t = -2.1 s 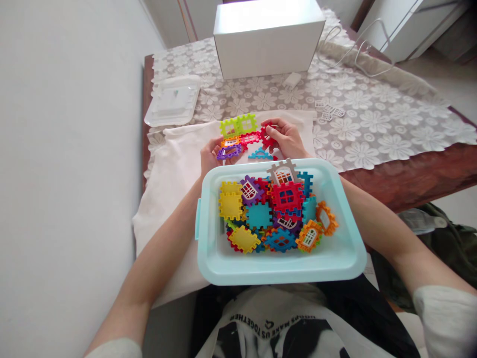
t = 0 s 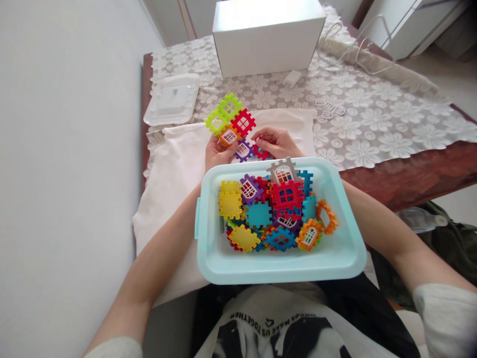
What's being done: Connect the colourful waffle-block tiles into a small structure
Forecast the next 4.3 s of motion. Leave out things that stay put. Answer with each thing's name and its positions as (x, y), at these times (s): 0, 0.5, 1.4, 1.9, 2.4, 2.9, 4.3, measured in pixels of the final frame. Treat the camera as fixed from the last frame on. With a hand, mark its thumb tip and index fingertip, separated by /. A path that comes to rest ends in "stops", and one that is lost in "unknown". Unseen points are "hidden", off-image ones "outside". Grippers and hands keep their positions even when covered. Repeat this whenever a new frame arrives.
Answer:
multicoloured waffle tile assembly: (232, 125) (233, 125) (230, 133) (230, 133) (230, 133) (231, 132) (237, 135)
left hand: (240, 140)/(226, 127) (242, 143)/(226, 125) (229, 134)/(227, 133) (228, 133)/(226, 135) (228, 132)/(226, 130) stops

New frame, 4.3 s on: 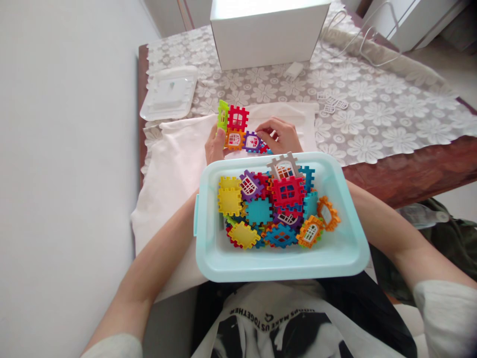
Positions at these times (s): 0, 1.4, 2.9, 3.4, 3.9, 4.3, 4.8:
multicoloured waffle tile assembly: (236, 129) (244, 134) stops
red waffle tile: (267, 141) (265, 126) (267, 130) stops
left hand: (224, 124)/(230, 122) (232, 127)/(236, 128) (242, 131)/(245, 134) (245, 132)/(245, 134) (244, 133)/(245, 136) stops
right hand: (256, 133)/(256, 136) (262, 122)/(267, 119) (259, 134)/(260, 130) (261, 133)/(259, 130) stops

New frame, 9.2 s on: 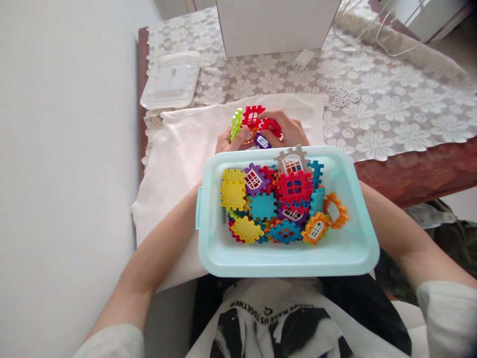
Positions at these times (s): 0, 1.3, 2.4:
right hand: (262, 133)/(255, 120) (259, 138)/(256, 122) (257, 138)/(264, 147)

